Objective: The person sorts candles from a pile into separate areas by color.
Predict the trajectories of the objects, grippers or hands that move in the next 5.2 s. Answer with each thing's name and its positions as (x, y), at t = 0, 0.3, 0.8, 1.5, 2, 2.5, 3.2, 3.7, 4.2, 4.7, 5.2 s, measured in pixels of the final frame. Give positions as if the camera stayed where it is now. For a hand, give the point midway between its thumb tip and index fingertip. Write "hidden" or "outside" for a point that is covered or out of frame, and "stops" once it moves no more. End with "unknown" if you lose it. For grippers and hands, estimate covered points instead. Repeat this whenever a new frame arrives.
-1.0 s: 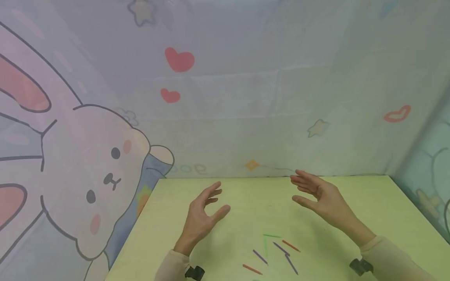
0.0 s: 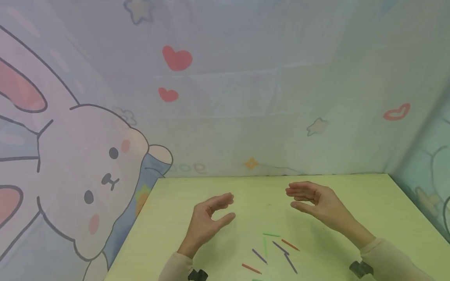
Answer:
purple candle: (259, 256) (259, 256) (259, 256) (259, 256) (259, 256) (259, 256) (260, 256) (261, 255) (261, 255) (261, 244) (232, 204)
left hand: (231, 201) (236, 206) (246, 221) (252, 232) (254, 235) (254, 238) (254, 243) (255, 243) (255, 245) (254, 236) (228, 203)
right hand: (286, 193) (286, 198) (283, 205) (283, 226) (287, 251) (288, 259) stops

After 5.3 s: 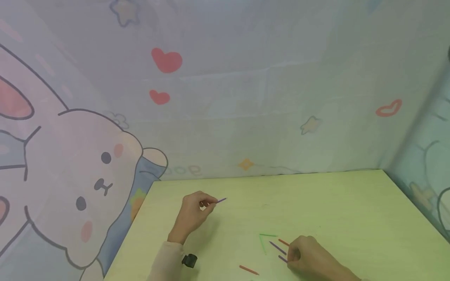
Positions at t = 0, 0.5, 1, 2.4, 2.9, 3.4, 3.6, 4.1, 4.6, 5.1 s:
purple candle: (219, 201) (189, 205) (183, 214) hidden (183, 214) stops
left hand: (216, 200) (188, 203) (183, 212) (197, 199) (239, 203) (271, 229) (273, 230) (274, 235) (273, 236) (275, 242)

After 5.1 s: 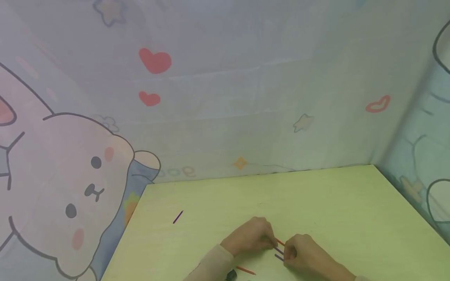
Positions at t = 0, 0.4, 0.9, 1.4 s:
purple candle: (281, 258) (282, 259) (284, 258) (291, 225)
right hand: (281, 255) (281, 255) (285, 255) (289, 224)

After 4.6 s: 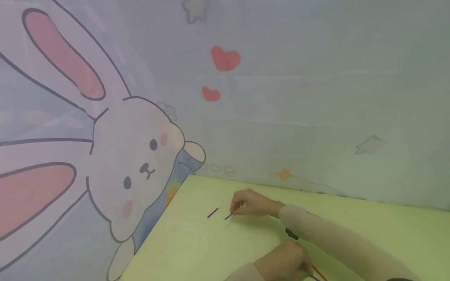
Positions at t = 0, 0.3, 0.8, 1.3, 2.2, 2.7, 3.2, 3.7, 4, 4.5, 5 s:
purple candle: (230, 216) (226, 220) (221, 220) stops
right hand: (231, 209) (227, 213) (222, 212) (221, 214) (221, 214) (222, 211) (225, 209) (234, 204) (246, 199) (277, 199) (297, 209)

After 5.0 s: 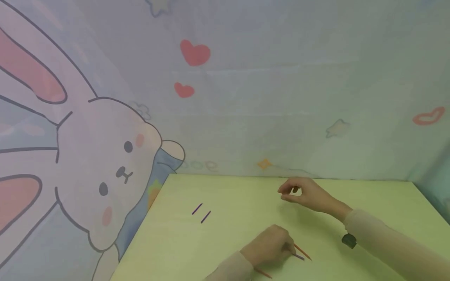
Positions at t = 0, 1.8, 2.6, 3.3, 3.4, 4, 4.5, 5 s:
purple candle: (297, 256) (298, 256) (289, 236) (222, 187) (216, 187) (202, 207) (203, 210) (202, 211)
left hand: (288, 246) (287, 245) (281, 227) (220, 187) (214, 187) (200, 204) (201, 208) unknown

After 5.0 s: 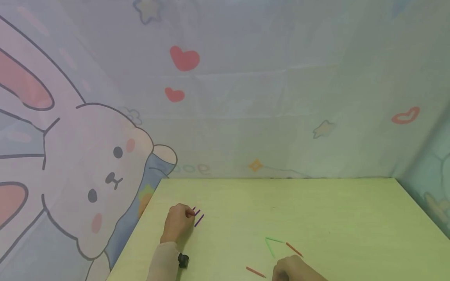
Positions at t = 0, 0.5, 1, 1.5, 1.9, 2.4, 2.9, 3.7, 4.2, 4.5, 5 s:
green candle: hidden hidden hidden hidden hidden hidden hidden (315, 251) (308, 209) (289, 200) (264, 205)

